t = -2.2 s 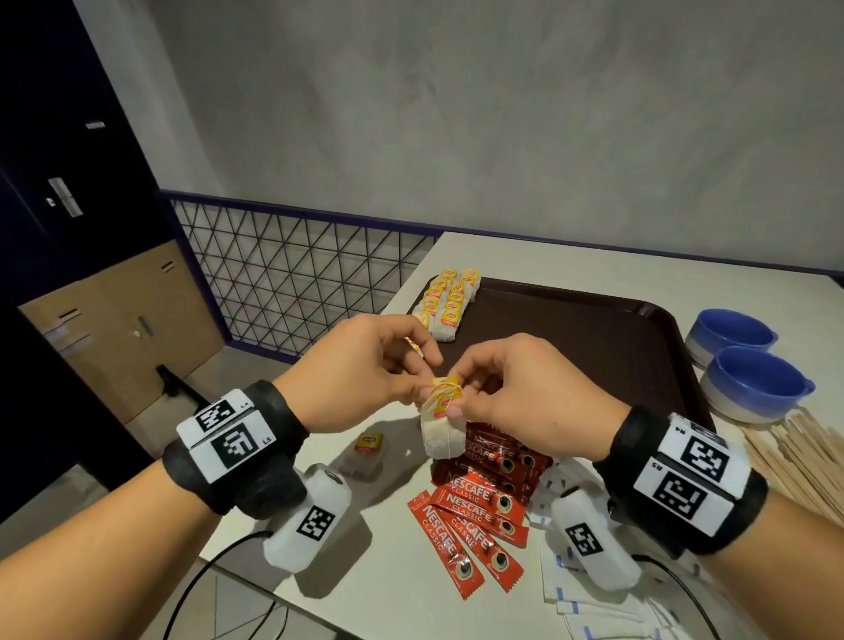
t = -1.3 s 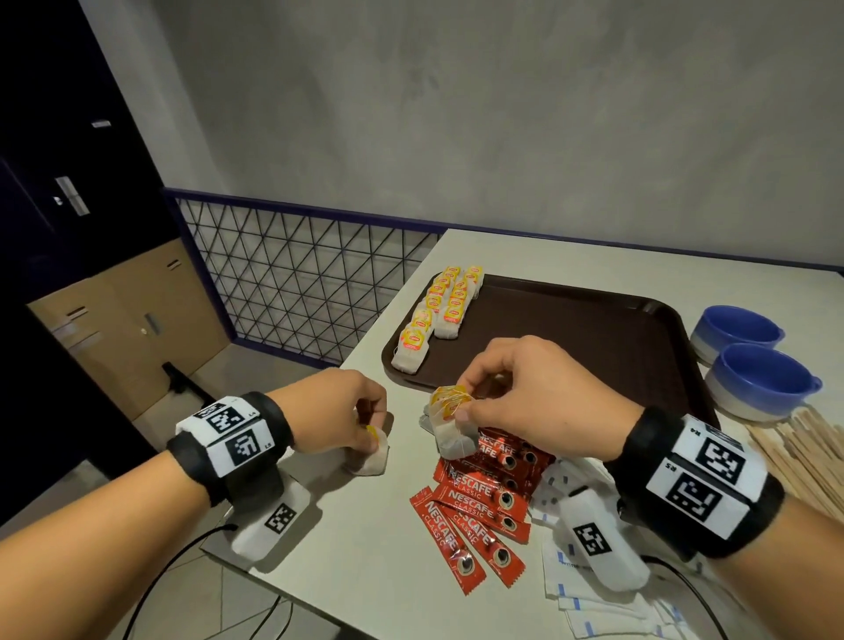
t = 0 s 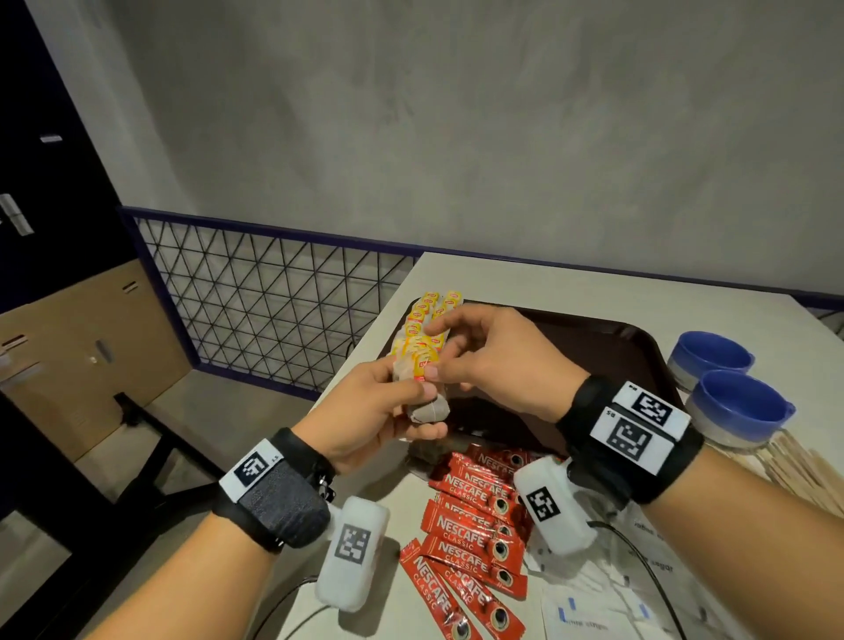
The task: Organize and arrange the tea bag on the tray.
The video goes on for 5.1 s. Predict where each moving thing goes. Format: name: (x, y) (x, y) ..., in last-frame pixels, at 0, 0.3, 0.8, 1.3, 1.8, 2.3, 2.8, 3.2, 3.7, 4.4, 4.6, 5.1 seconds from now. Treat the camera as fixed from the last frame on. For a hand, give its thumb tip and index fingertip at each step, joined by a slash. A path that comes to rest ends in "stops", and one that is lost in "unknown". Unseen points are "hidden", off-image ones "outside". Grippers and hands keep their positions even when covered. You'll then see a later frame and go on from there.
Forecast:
bunch of yellow-tagged tea bags: (419, 376) (408, 366) (400, 372) (386, 366) (347, 355) (352, 359) (354, 359) (355, 360) (353, 359) (364, 356) stops
yellow-tagged tea bag: hidden hidden (422, 381) (422, 378) (446, 345) (424, 356) (427, 355) (425, 359) (422, 365) hidden hidden hidden
left hand: (433, 391)/(442, 373) (424, 381)/(433, 368) (413, 384)/(428, 370) (411, 377)/(422, 375) (370, 356)/(378, 362) (374, 358)/(383, 366) (376, 359)/(384, 366) (376, 359)/(383, 367) (376, 358)/(383, 365) (385, 363)/(400, 362) (377, 353)/(396, 354) (375, 351)/(389, 355)
right hand: (426, 374)/(427, 339) (429, 353)/(423, 332) (431, 360)/(428, 350) (423, 361)/(423, 352) (447, 335)/(446, 326) (422, 350)/(425, 341) (431, 345)/(438, 334) (434, 364)/(440, 342) (425, 362)/(435, 351) (406, 364)/(401, 345) (411, 362)/(412, 347) (411, 337)/(412, 342)

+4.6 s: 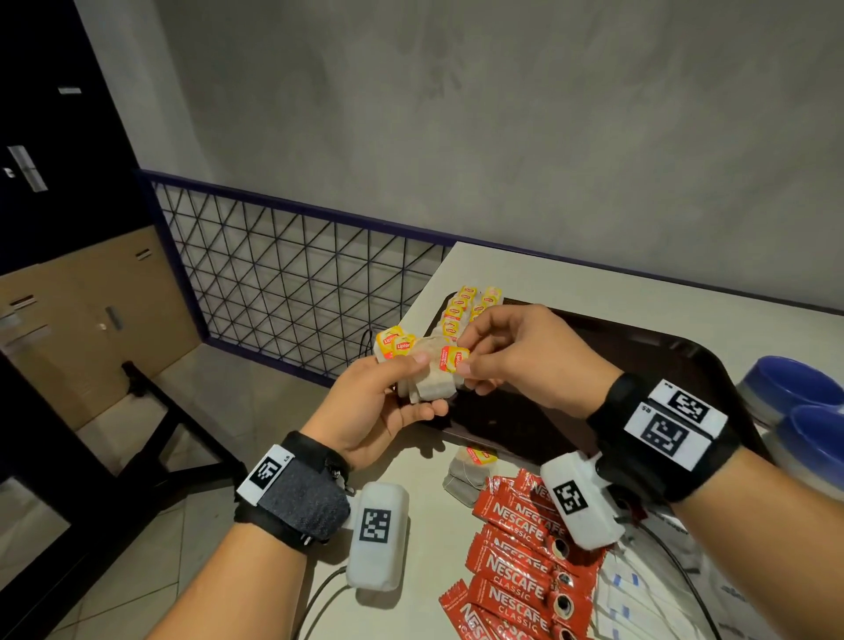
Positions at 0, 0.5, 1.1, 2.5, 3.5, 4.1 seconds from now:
yellow-tagged tea bag: (442, 373) (453, 366) (447, 367) (438, 351) (450, 371) (454, 389)
left hand: (425, 356)/(442, 358) (422, 353)/(434, 357) (421, 351)/(434, 353) (422, 341)/(436, 341) (433, 356)/(449, 355) (444, 364)/(451, 363)
right hand: (463, 370)/(464, 352) (468, 342)/(467, 347) (475, 357)/(479, 356) (459, 457)/(467, 447) (489, 378)/(492, 368) (480, 354)/(473, 356)

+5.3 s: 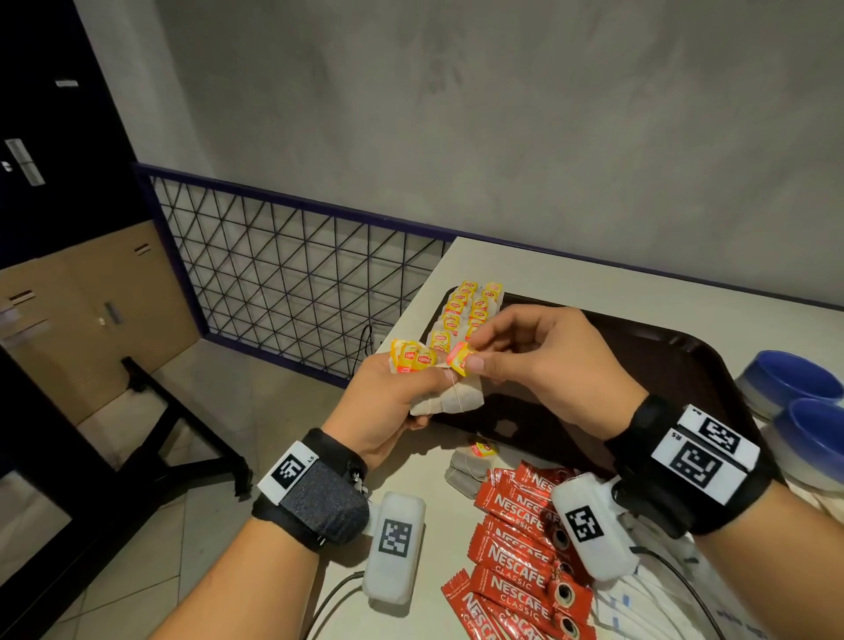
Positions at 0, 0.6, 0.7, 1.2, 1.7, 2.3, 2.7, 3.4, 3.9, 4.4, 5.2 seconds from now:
left hand: (450, 375)/(448, 374) (447, 380)/(456, 382) (451, 380)/(456, 373) (461, 372)/(466, 371) (470, 390)/(470, 371) (460, 392)/(464, 378) (468, 388)/(467, 374) (456, 367)/(457, 363) (440, 355)/(442, 355) (442, 352)/(447, 356) (445, 355)/(462, 350)
right hand: (472, 361)/(474, 346) (482, 365)/(465, 360) (481, 368)/(464, 354) (487, 345)/(474, 332) (479, 351)/(463, 338) (466, 392)/(458, 372) (481, 371)/(477, 371) (479, 348)/(469, 337) (486, 365)/(470, 348) (475, 368)/(474, 356) (470, 349)/(472, 349)

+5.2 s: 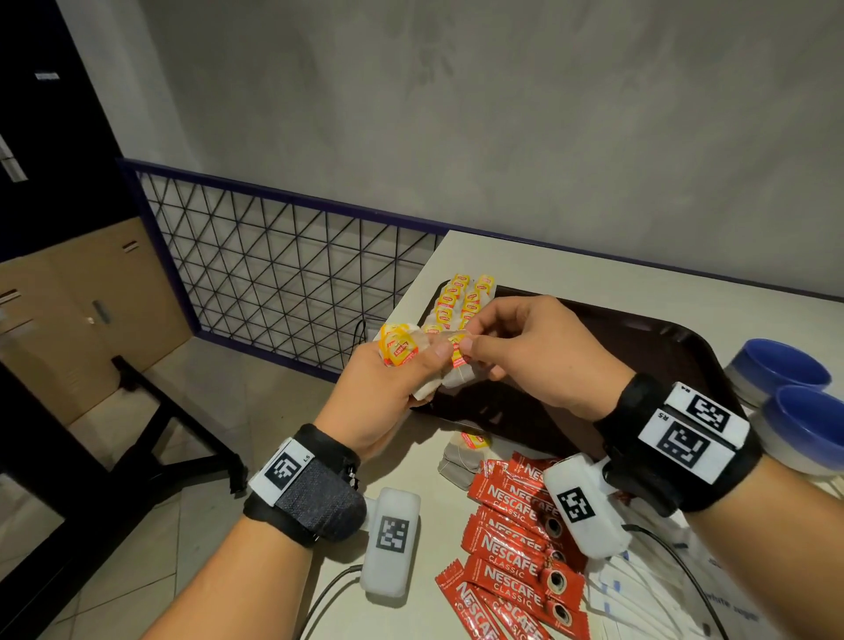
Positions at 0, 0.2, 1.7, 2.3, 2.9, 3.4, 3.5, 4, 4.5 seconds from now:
bunch of yellow-tagged tea bags: (398, 347) (394, 347) (395, 346) (401, 350) (402, 355) (395, 353) (384, 346) (365, 343) (369, 343)
left hand: (437, 348)/(454, 343) (443, 349)/(444, 352) (437, 350)/(439, 344) (445, 377)/(438, 344) (450, 374)/(449, 374) (445, 370)/(441, 359) (430, 351)/(427, 358) (395, 360)/(400, 344) (391, 373)/(401, 345)
right hand: (462, 341)/(464, 342) (457, 340)/(462, 330) (472, 373)/(465, 363) (450, 355)/(451, 354) (462, 335)/(466, 334) (463, 337)/(462, 336) (468, 333)/(468, 331) (466, 360)/(467, 357) (466, 358)/(469, 356)

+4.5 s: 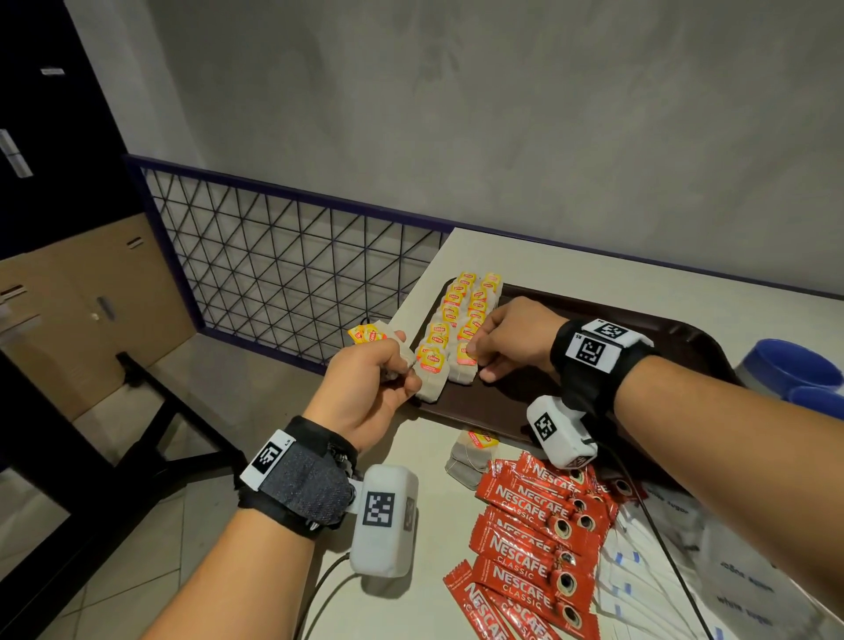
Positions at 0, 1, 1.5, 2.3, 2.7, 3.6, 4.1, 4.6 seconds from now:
bunch of yellow-tagged tea bags: (376, 340) (378, 341) (408, 348) (415, 355) (410, 352) (410, 348) (403, 344) (376, 340)
yellow-tagged tea bag: hidden hidden (448, 353) (474, 374) (471, 367) (466, 356) (456, 354) (464, 375)
left hand: (399, 371)/(408, 343) (400, 368)/(406, 339) (433, 372)/(440, 353) (461, 370)/(464, 360) (452, 363)/(450, 365) (450, 354)/(450, 353) (449, 343)/(447, 357) (400, 380)/(403, 339)
right hand: (473, 357)/(476, 354) (504, 337)/(483, 328) (479, 330)/(476, 311) (474, 339)/(466, 334) (485, 331)/(479, 333) (483, 324)/(477, 326) (467, 327)/(463, 324) (471, 359)/(469, 354)

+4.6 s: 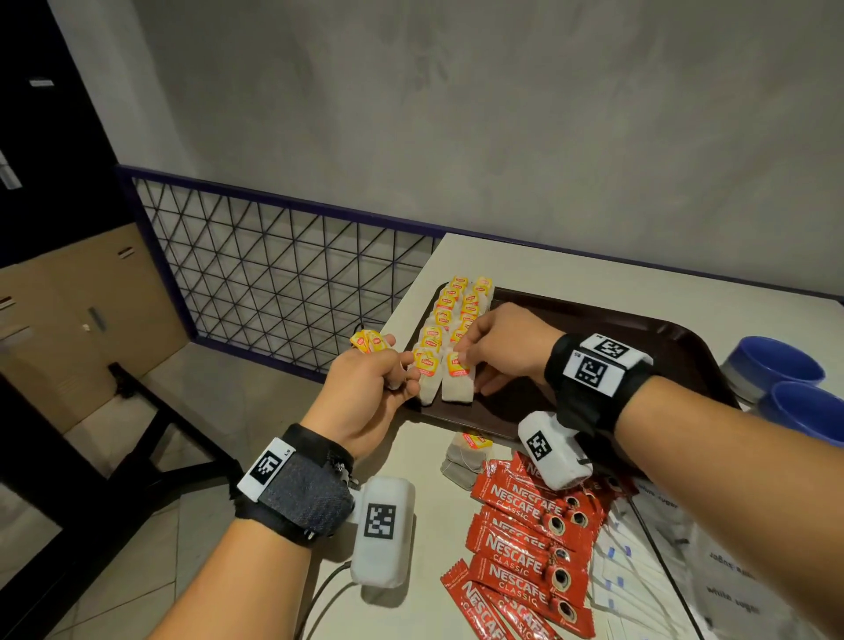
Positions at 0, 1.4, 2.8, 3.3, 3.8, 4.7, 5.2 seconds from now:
bunch of yellow-tagged tea bags: (371, 344) (443, 371) (385, 341) (430, 346) (426, 350) hidden hidden
yellow-tagged tea bag: hidden hidden hidden hidden (456, 356) (456, 392) (461, 400)
yellow-tagged tea bag: hidden hidden hidden hidden hidden (400, 341) (435, 355)
left hand: (395, 384)/(397, 343) (469, 393)/(487, 372) (403, 354)/(411, 345) (433, 363)/(446, 353) (435, 366)/(445, 362) (399, 359)/(413, 354) (432, 371)/(422, 347)
right hand: (464, 361)/(462, 357) (470, 365)/(472, 344) (462, 363)/(457, 357) (448, 314)/(454, 321) (455, 329)/(453, 323) (458, 367)/(457, 359) (431, 339)/(428, 336)

